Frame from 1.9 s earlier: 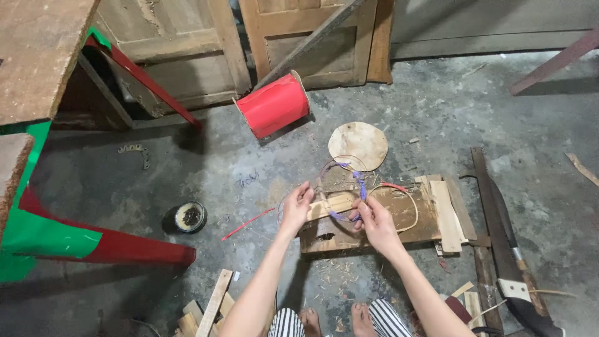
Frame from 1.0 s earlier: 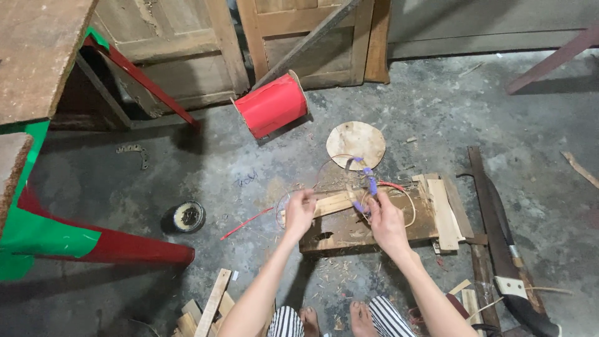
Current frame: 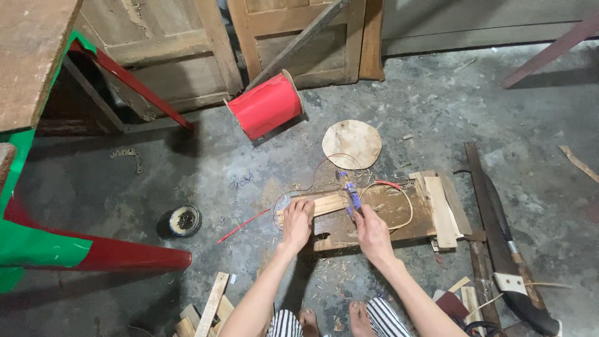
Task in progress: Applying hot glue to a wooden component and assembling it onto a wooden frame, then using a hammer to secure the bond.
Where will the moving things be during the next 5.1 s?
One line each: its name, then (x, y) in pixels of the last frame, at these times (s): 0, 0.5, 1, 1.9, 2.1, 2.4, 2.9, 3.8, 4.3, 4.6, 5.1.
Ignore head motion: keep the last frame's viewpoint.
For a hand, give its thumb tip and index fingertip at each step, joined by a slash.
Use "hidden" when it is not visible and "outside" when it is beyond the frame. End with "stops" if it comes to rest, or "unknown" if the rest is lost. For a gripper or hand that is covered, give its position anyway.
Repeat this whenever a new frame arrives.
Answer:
pale wooden slat handle: (318, 207) (305, 211) (305, 210) (304, 211) (304, 212) (303, 211) (304, 212) (304, 210) (302, 211) (302, 213) (299, 215)
left hand: (311, 219)/(314, 205) (331, 224)/(340, 203) (330, 224)/(343, 204) (331, 222)/(343, 204) (332, 221)/(343, 204) (329, 223)/(342, 204) (327, 224)/(343, 205) (328, 224)/(343, 205) (331, 220)/(344, 204) (332, 215)/(343, 205) (326, 222)/(340, 203)
right hand: (356, 214)/(355, 214) (356, 214)/(355, 214) (353, 213)/(354, 214) (356, 212)/(355, 216) (374, 205)/(359, 211) (364, 215)/(358, 209) (364, 220)/(354, 209) (354, 221)/(356, 209) (355, 210)/(349, 204) (375, 199)/(365, 189) (274, 312)/(220, 289)

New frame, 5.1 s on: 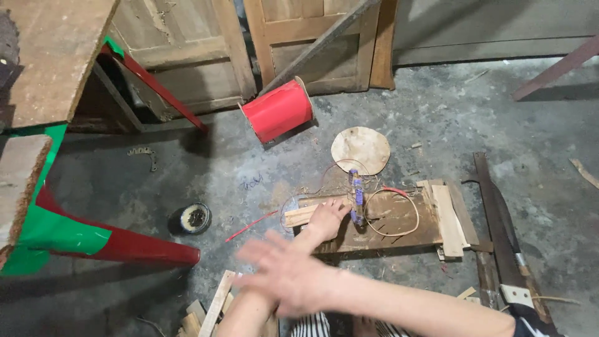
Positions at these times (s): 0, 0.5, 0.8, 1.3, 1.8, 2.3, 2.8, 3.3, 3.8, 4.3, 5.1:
bamboo ring with purple tape: (358, 197) (359, 196) (358, 196) (360, 200) (358, 196) (364, 196) (366, 196) (371, 193) stops
pale wooden slat handle: (308, 214) (308, 214) (310, 213) (315, 210) (313, 211) (316, 210) (321, 210) (324, 209) stops
small round tin of nails: (195, 218) (195, 218) (195, 218) (195, 218) (195, 218) (195, 218) (195, 218) (197, 211) (221, 224) stops
left hand: (334, 223)/(348, 205) (333, 225)/(349, 207) (335, 223)/(349, 206) (344, 221)/(354, 204) (347, 226)/(351, 204) (349, 227)/(352, 204) (278, 208)/(282, 200) (211, 230)/(208, 217) (222, 237)/(223, 232) (219, 229)/(219, 226) (217, 233)/(220, 224)

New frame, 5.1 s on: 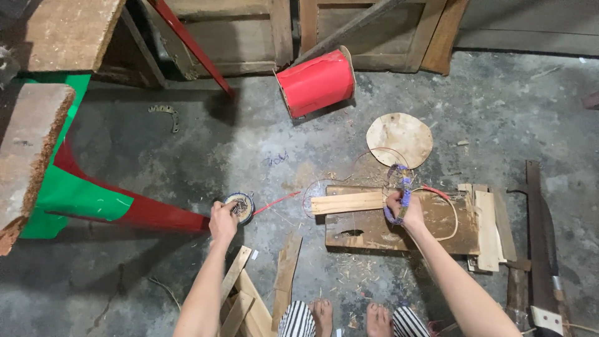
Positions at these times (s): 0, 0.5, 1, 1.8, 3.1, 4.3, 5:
left hand: (232, 215)/(237, 207) (244, 214)/(239, 208) (240, 211)/(237, 211) (233, 215)/(236, 200) (228, 212)/(226, 199) (236, 211)/(232, 208) (368, 202)/(367, 194)

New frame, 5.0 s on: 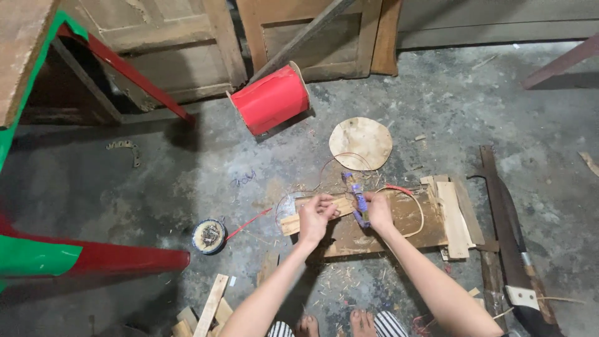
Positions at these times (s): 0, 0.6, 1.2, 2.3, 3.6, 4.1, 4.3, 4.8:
left hand: (335, 207)/(333, 199) (344, 204)/(345, 199) (327, 217)/(328, 217) (347, 223)/(349, 222) (347, 224)/(351, 220) (344, 208)/(344, 206) (347, 208)/(349, 205) (347, 208)/(349, 205)

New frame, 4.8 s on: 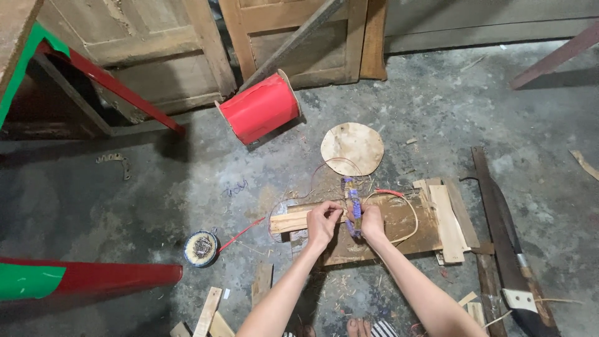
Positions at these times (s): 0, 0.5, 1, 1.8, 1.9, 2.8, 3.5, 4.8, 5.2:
bamboo ring with purple tape: (354, 206) (354, 206) (353, 207) (352, 207) (352, 207) (352, 206) (351, 206) (351, 205) (334, 205)
right hand: (347, 216)/(349, 211) (358, 204)/(352, 208) (356, 204)/(349, 209) (355, 206)/(349, 210) (350, 209)/(347, 211) (354, 204)/(347, 211) (356, 202)/(347, 209) (353, 206)/(347, 211) (364, 212)/(360, 209)

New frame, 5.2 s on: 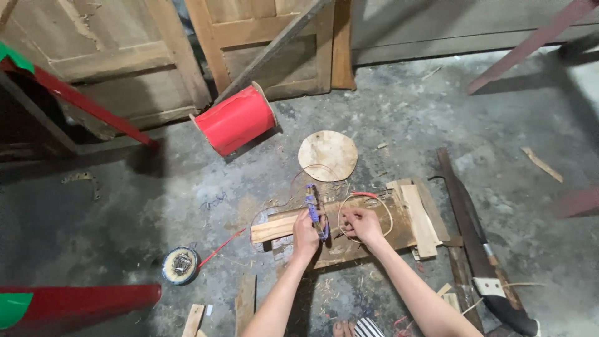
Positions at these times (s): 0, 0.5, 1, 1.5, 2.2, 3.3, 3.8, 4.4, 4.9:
bamboo ring with purple tape: (316, 212) (317, 212) (316, 212) (334, 211) stops
right hand: (346, 216)/(342, 214) (331, 245)/(328, 223) (330, 222)/(330, 216) (340, 213)/(332, 215) (331, 221)/(332, 215) (331, 219)/(331, 217) (330, 220)/(330, 218) (331, 218)/(330, 217) (335, 216)/(329, 218)

